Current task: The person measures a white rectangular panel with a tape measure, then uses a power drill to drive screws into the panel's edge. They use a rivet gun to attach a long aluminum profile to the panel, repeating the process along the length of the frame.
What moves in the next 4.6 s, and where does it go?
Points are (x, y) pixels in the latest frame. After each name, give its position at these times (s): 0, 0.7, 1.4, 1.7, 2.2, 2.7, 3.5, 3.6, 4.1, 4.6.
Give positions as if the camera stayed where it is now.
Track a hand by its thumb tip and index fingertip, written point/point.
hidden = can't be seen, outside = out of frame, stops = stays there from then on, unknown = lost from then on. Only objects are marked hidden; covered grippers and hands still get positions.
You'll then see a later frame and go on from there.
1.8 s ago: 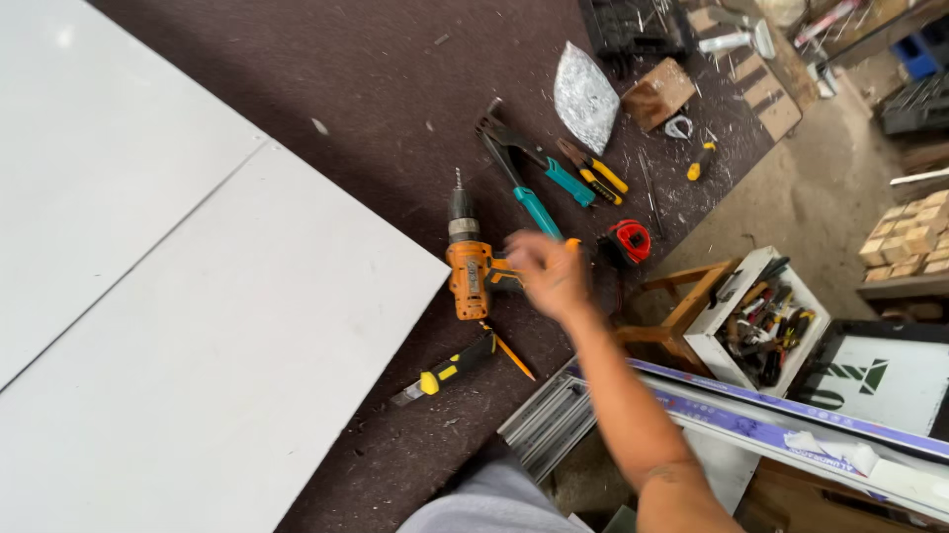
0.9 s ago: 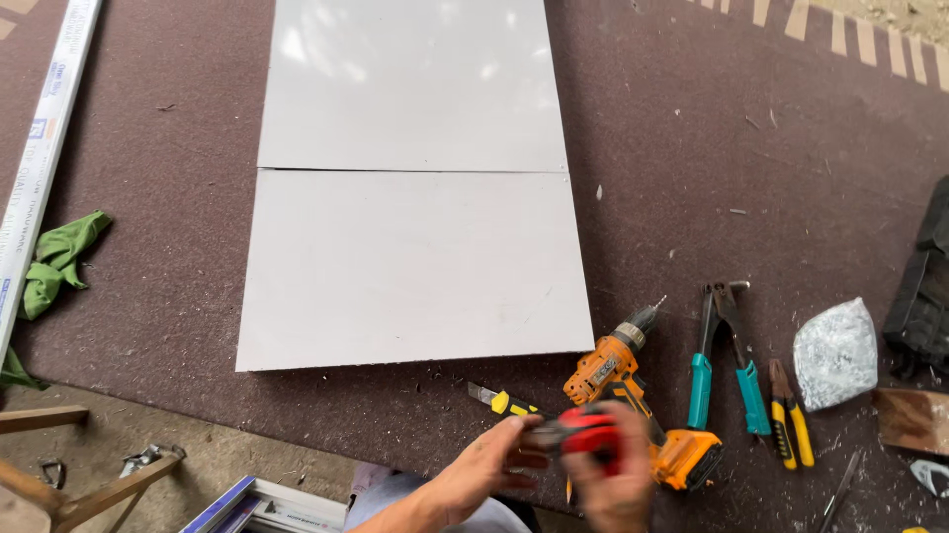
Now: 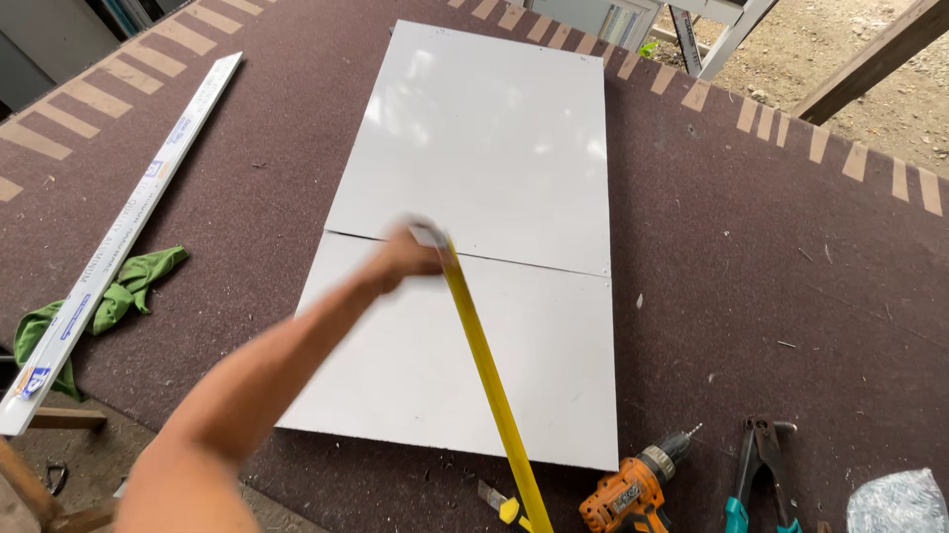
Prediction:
red tape measure: (531, 490) (550, 382) (545, 348) (546, 349) (585, 436) outside outside outside outside outside
left hand: (446, 260)/(429, 239) (502, 315)/(496, 294) (502, 421)/(507, 391) (503, 421)/(509, 390) (521, 492)/(524, 428) (557, 529)/(567, 494) outside outside (622, 513)/(633, 485) (624, 517)/(633, 488)
right hand: (528, 502)/(535, 462) (535, 372)/(538, 371) (525, 333)/(521, 343) (526, 333)/(521, 342) (568, 432)/(575, 402) outside outside outside outside outside

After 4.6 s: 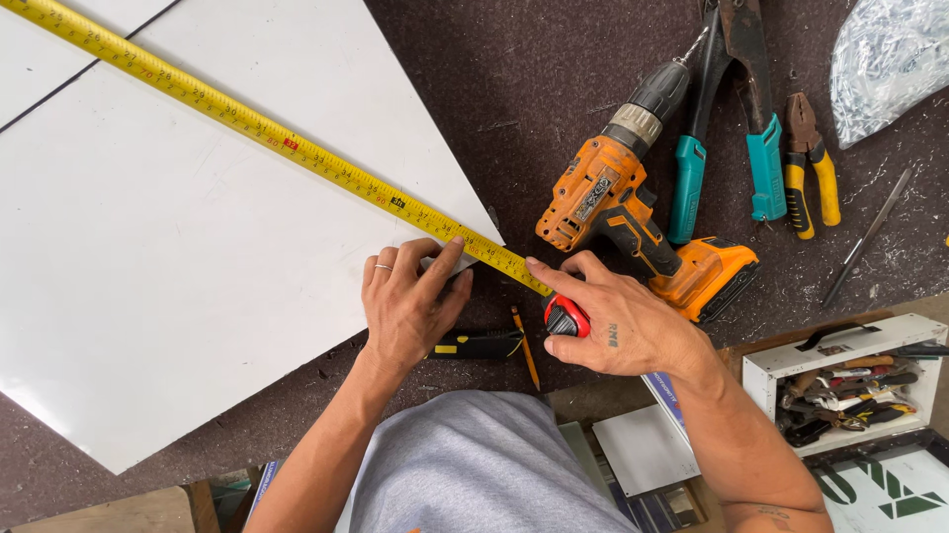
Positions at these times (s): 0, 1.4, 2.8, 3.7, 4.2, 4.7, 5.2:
red tape measure: (565, 318) (564, 326) (197, 512) (186, 508) outside outside outside
left hand: (468, 274)/(460, 239) (456, 294)/(441, 255) (206, 513)/(190, 480) (177, 495)/(143, 483) outside outside outside
right hand: (555, 348)/(533, 263) (548, 361)/(532, 269) outside outside outside outside outside

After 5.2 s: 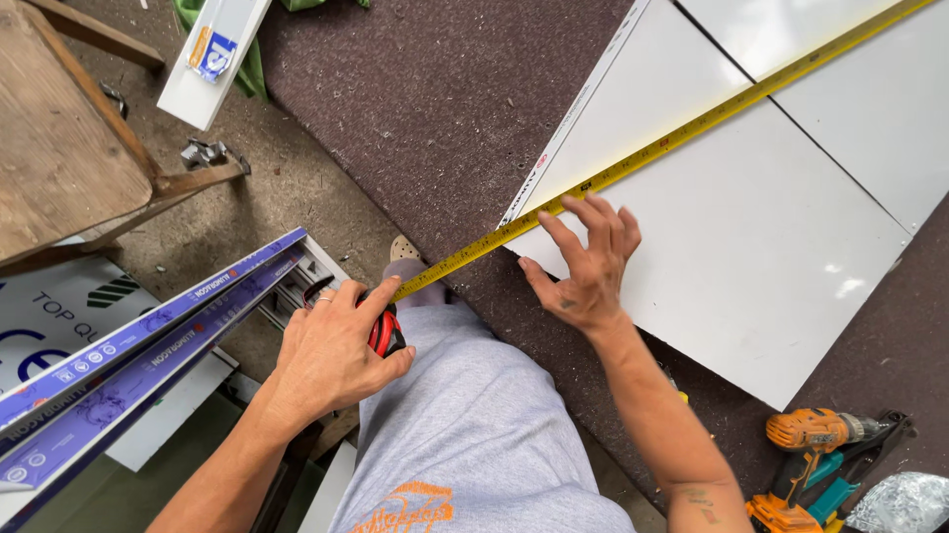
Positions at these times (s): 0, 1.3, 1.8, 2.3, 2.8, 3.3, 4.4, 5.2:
red tape measure: (381, 332) (400, 344) (400, 344) (402, 346) (401, 348) (401, 349) (401, 347) (416, 327)
left hand: (410, 357)/(395, 276) (431, 363)/(403, 294) (429, 361)/(406, 294) (431, 362)/(407, 296) (431, 365)/(407, 297) (430, 366)/(406, 298) (431, 364)/(405, 296) (439, 355)/(420, 284)
right hand: (519, 259)/(537, 217) (522, 255)/(522, 232) (526, 254)/(519, 233) (528, 255)/(521, 232) (527, 256)/(519, 233) (527, 258)/(518, 237) (526, 258)/(520, 237) (525, 260)/(509, 221)

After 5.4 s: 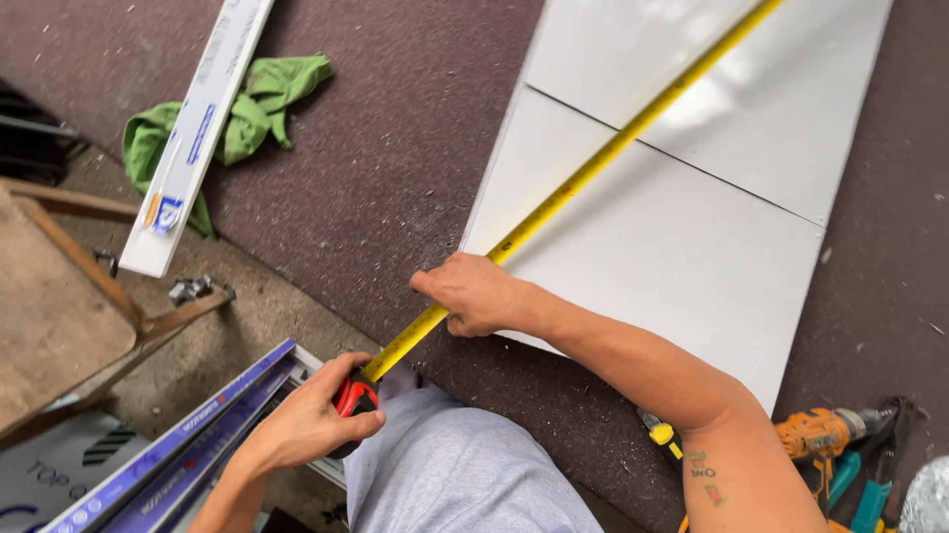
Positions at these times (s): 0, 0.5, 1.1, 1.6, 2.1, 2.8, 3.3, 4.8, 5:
red tape measure: (354, 398) (349, 382) (340, 393) (331, 356) (309, 299) (325, 201) stops
left hand: (379, 421)/(364, 358) (368, 407)/(359, 349) (356, 410)/(349, 357) (344, 353)/(340, 321) (330, 280)/(294, 248) (449, 208)/(426, 141) (501, 207)/(484, 187) (517, 213)/(496, 206) (515, 216)/(494, 215)
right hand: (454, 323)/(429, 292) (459, 320)/(425, 287) (451, 321)/(447, 224) (447, 323)/(507, 229) (456, 316)/(524, 247) (513, 183)/(558, 108) (511, 155)/(537, 125) (458, 335)/(475, 311) (453, 337)/(472, 313)

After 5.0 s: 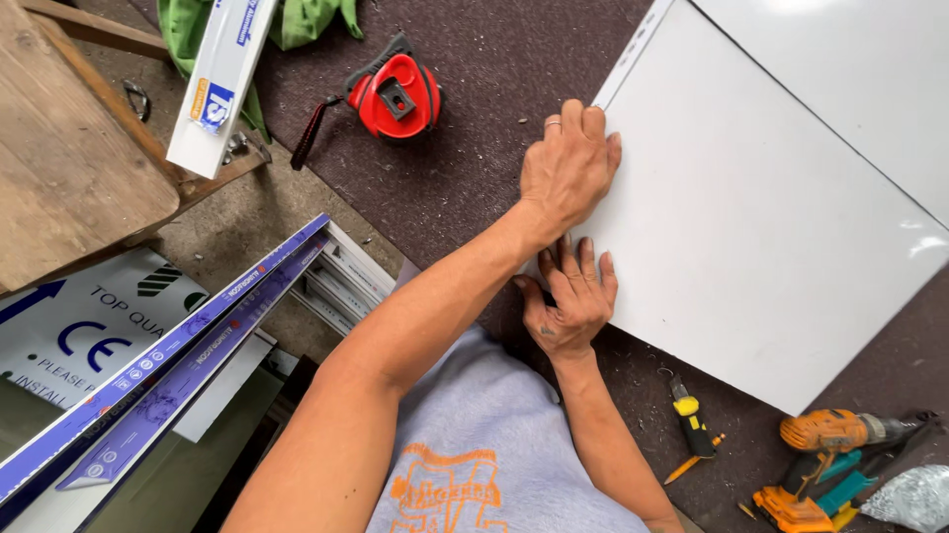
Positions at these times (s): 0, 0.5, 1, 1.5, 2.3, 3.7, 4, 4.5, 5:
orange cordless drill: (827, 432) (827, 432) (827, 432) (827, 432) (827, 432) (827, 432) (827, 432) (919, 419) outside
left hand: (618, 141)/(592, 135) (618, 121)/(590, 118) (635, 105)/(618, 70) (675, 69)/outside (662, 76)/(653, 12) (645, 71)/(627, 3) (607, 56)/outside (694, 67)/(668, 12) (706, 70)/(711, 0)
right hand: (522, 272)/(546, 249) (662, 72)/(724, 14) (665, 28)/(691, 3) (685, 22)/outside outside (778, 151)/(837, 123) (799, 316)/(821, 298) unknown

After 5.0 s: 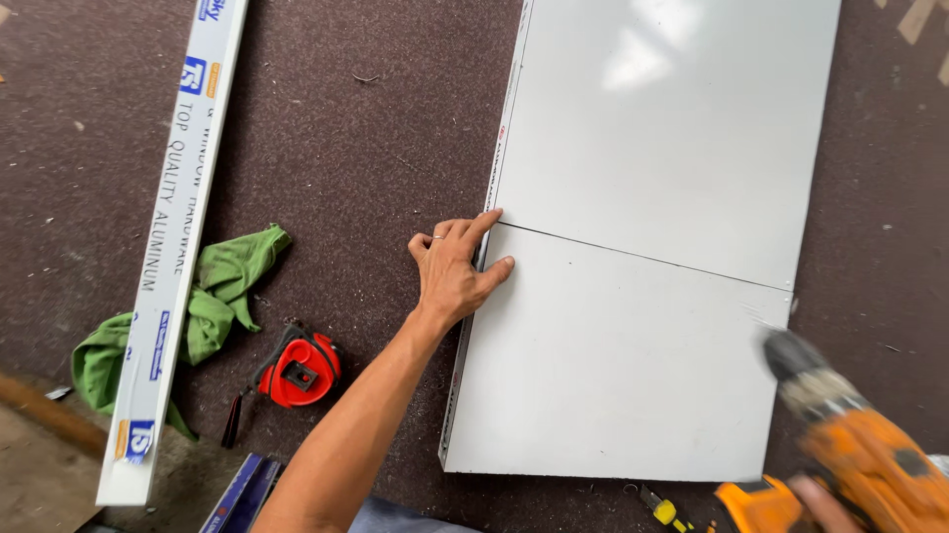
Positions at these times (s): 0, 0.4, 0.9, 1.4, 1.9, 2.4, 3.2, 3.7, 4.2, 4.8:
orange cordless drill: (872, 459) (631, 279) (616, 253) (619, 251) (615, 252) (621, 262) (625, 284) (598, 254) (669, 197) (613, 140)
left hand: (510, 264)/(492, 210) (514, 270)/(495, 221) (520, 266)/(500, 231) (521, 264)/(503, 232) (522, 266)/(505, 233) (522, 265)/(506, 232) (522, 265)/(507, 233) (524, 253)/(503, 217) (523, 235)/(502, 209) (509, 213)/(493, 189)
right hand: (771, 498)/(801, 474) (625, 330)/(634, 297) (609, 304)/(619, 275) (615, 304)/(625, 271) (615, 309)/(622, 278) (621, 313)/(630, 286) (619, 324)/(633, 299) (599, 305)/(600, 276) (669, 260)/(679, 249) (625, 210)/(626, 191)

